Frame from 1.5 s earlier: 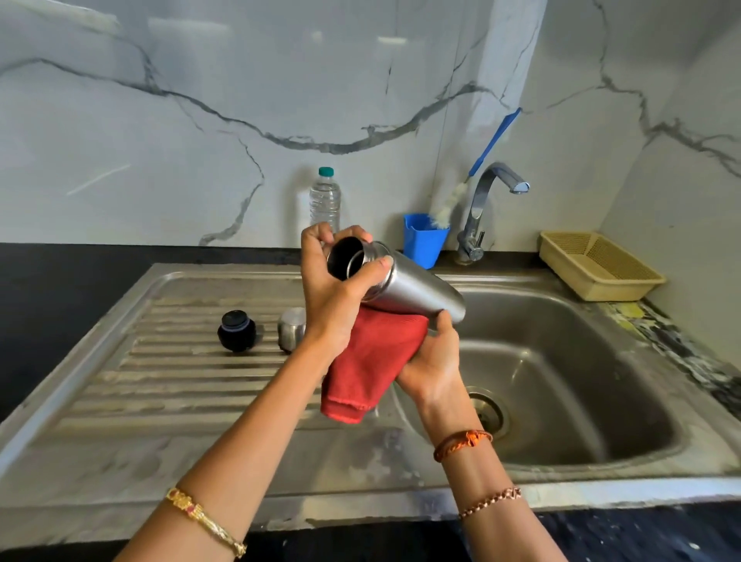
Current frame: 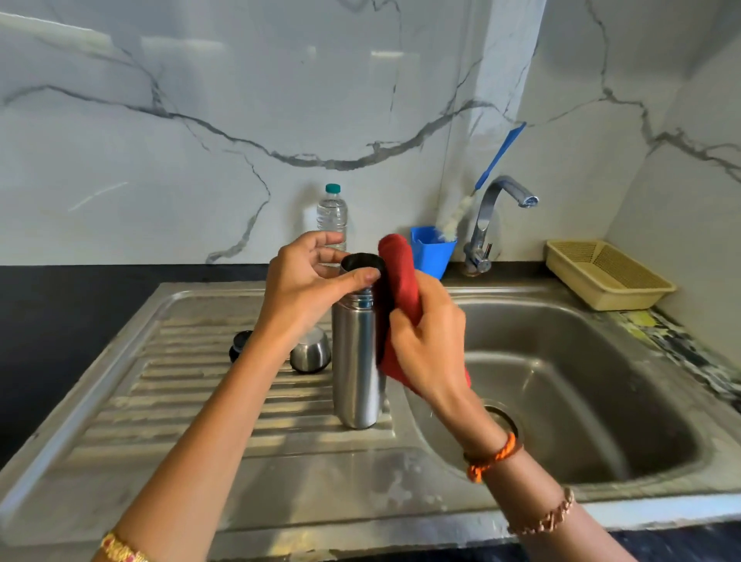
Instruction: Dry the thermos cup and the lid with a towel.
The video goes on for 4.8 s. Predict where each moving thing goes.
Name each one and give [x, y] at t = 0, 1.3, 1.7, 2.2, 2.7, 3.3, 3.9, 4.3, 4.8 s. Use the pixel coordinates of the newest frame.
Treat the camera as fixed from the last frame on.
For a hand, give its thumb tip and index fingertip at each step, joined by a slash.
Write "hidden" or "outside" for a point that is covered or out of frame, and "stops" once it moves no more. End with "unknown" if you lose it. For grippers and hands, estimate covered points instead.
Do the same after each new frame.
red towel: [399, 295] [397, 381] [373, 316] [391, 388] [386, 386] [400, 383] [395, 388] [402, 381] [394, 390]
left hand: [380, 272]/[349, 234] [362, 254]/[371, 245] [349, 251]/[359, 244] [340, 247]/[364, 244] [380, 257]/[359, 234] [377, 276]/[391, 228] [355, 282]/[392, 260] [340, 284]/[383, 259] [372, 280]/[382, 247]
right hand: [403, 316]/[387, 283] [403, 321]/[386, 297] [377, 327]/[381, 275] [387, 313]/[376, 296] [398, 338]/[386, 270] [409, 326]/[383, 281] [402, 324]/[384, 283] [403, 318]/[400, 310] [393, 315]/[369, 264]

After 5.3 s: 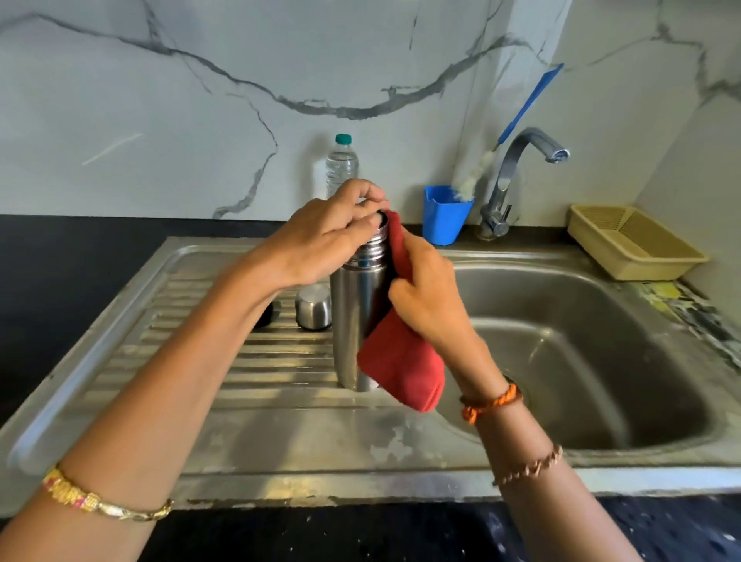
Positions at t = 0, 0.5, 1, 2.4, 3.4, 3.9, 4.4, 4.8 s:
stainless steel thermos: [359, 308] [362, 308] [401, 255] [137, 261] [171, 285] stops
red towel: [399, 353] [429, 346] [399, 376] [244, 349] [321, 293] [368, 321] [512, 279] [560, 328]
black thermos stopper lid: [265, 314] [265, 314] [265, 314] [265, 314] [265, 314] [263, 302] [454, 268] [534, 289]
left hand: [379, 218]/[388, 197] [400, 223]/[373, 191] [371, 143]/[327, 138] [124, 156]/[37, 129] [251, 268]/[249, 241] [270, 300]/[260, 288] [444, 256]/[449, 253] [541, 281]/[547, 269]
right hand: [402, 283]/[376, 253] [450, 327]/[449, 313] [479, 295]/[429, 290] [237, 316]/[244, 306] [318, 261]/[340, 251] [371, 289]/[381, 279] [518, 249]/[507, 232] [536, 254]/[523, 251]

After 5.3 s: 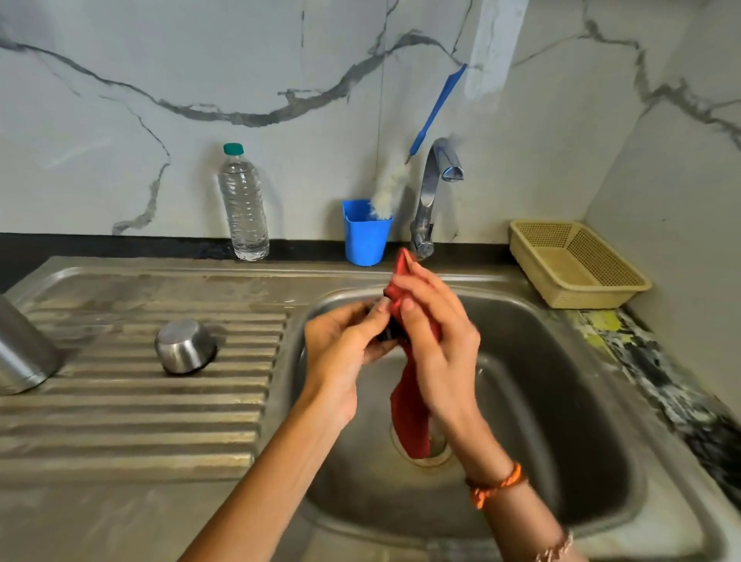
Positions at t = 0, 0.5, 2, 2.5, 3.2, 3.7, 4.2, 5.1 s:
red towel: [409, 377] [406, 383] [372, 320] [395, 319] [390, 401] [408, 397] [407, 394] [420, 389]
black thermos stopper lid: [391, 324] [392, 335] [348, 336] [367, 337] [388, 335] [413, 333] [398, 330] [402, 333]
left hand: [392, 306]/[401, 299] [402, 320]/[402, 302] [350, 312]/[357, 307] [371, 302]/[376, 300] [398, 342]/[392, 302] [429, 335]/[422, 293] [398, 327]/[400, 316] [396, 323]/[388, 301]
right hand: [405, 297]/[394, 275] [406, 302]/[394, 291] [363, 337]/[354, 301] [390, 329]/[385, 298] [417, 292]/[387, 291] [441, 290]/[404, 290] [422, 299]/[400, 302] [416, 279]/[387, 291]

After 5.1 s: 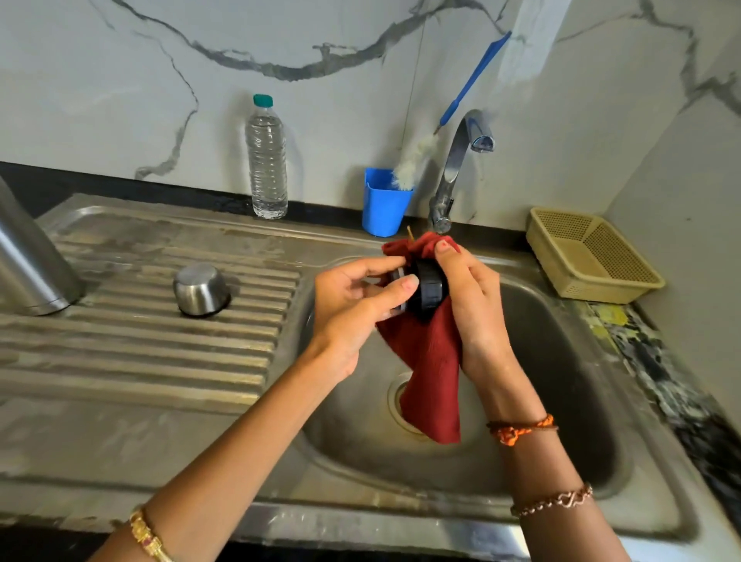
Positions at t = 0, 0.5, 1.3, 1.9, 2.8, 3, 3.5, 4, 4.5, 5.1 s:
red towel: [428, 345] [415, 344] [391, 373] [312, 311] [318, 309] [303, 327] [307, 290] [365, 374] [373, 360] [405, 323]
black thermos stopper lid: [419, 286] [402, 290] [332, 300] [112, 298] stops
small steel thermos cup: [200, 290] [200, 290] [200, 290] [200, 290] [200, 286] [207, 287] [274, 261] [392, 307] [384, 296] [383, 291]
left hand: [412, 281]/[407, 258] [404, 276]/[405, 262] [343, 292]/[333, 273] [131, 286]/[117, 272] [212, 299]/[189, 262] [225, 302]/[194, 266] [297, 295]/[292, 212] [432, 343]/[395, 251] [370, 300]/[374, 291] [380, 302]/[396, 293]
right hand: [437, 240]/[407, 249] [423, 260]/[405, 241] [405, 276]/[414, 326] [355, 234]/[319, 255] [335, 272]/[333, 269] [323, 292]/[315, 293] [322, 233]/[308, 223] [416, 283]/[389, 280] [401, 290]/[394, 291] [409, 239]/[363, 246]

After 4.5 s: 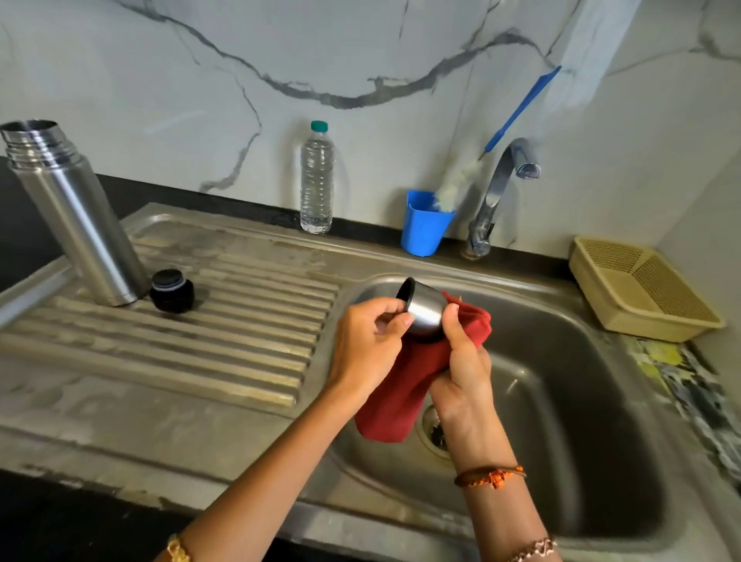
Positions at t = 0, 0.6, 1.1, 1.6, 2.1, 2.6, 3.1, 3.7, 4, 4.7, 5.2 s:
red towel: [408, 371] [443, 336] [434, 360] [434, 361] [418, 362] [473, 329] [422, 304] [436, 294] [417, 373] [434, 303] [418, 347]
small steel thermos cup: [423, 309] [423, 304] [430, 309] [416, 317] [413, 321] [390, 322] [396, 329] [410, 305] [422, 316] [419, 313] [415, 309]
left hand: [409, 311]/[413, 304] [419, 314]/[436, 306] [414, 295]/[422, 277] [402, 295]/[416, 287] [401, 304]/[411, 293] [392, 309]/[407, 301] [394, 305]/[418, 298] [400, 295]/[430, 289] [407, 307]/[412, 283] [406, 302]/[419, 281] [403, 298]/[418, 279]
right hand: [440, 304]/[432, 305] [454, 254]/[406, 259] [444, 262]/[414, 261] [440, 282]/[422, 269] [432, 282]/[414, 282] [398, 307]/[406, 270] [406, 296]/[413, 267] [420, 283]/[425, 255] [451, 268]/[422, 284] [456, 268]/[435, 267] [450, 264]/[420, 268]

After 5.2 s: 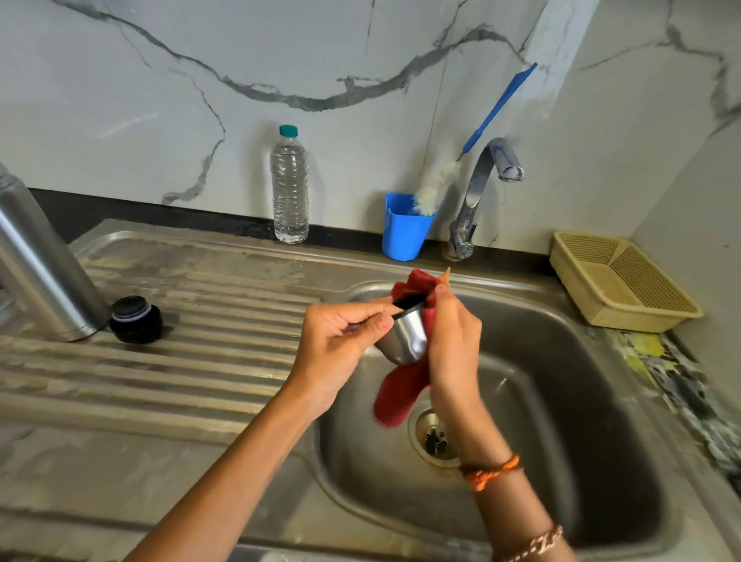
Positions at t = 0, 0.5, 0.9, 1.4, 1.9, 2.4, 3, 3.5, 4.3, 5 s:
red towel: [410, 371] [400, 380] [416, 369] [421, 372] [415, 387] [414, 392] [415, 383] [445, 293] [402, 386] [315, 401]
small steel thermos cup: [404, 330] [419, 329] [417, 324] [412, 327] [423, 338] [417, 334] [446, 312] [414, 292] [387, 330] [317, 321]
left hand: [391, 321]/[405, 300] [394, 334]/[394, 303] [399, 328]/[398, 303] [393, 332]/[405, 333] [397, 336]/[403, 345] [397, 330]/[404, 300] [429, 334]/[433, 297] [423, 317]/[451, 301] [375, 352]/[390, 349] [303, 349]/[311, 356]
right hand: [437, 281]/[406, 285] [420, 289]/[396, 294] [439, 278]/[412, 286] [437, 287]/[410, 286] [423, 285]/[395, 297] [431, 291]/[416, 296] [463, 275]/[442, 270] [436, 279]/[416, 251] [415, 293]/[391, 300] [361, 281]/[338, 284]

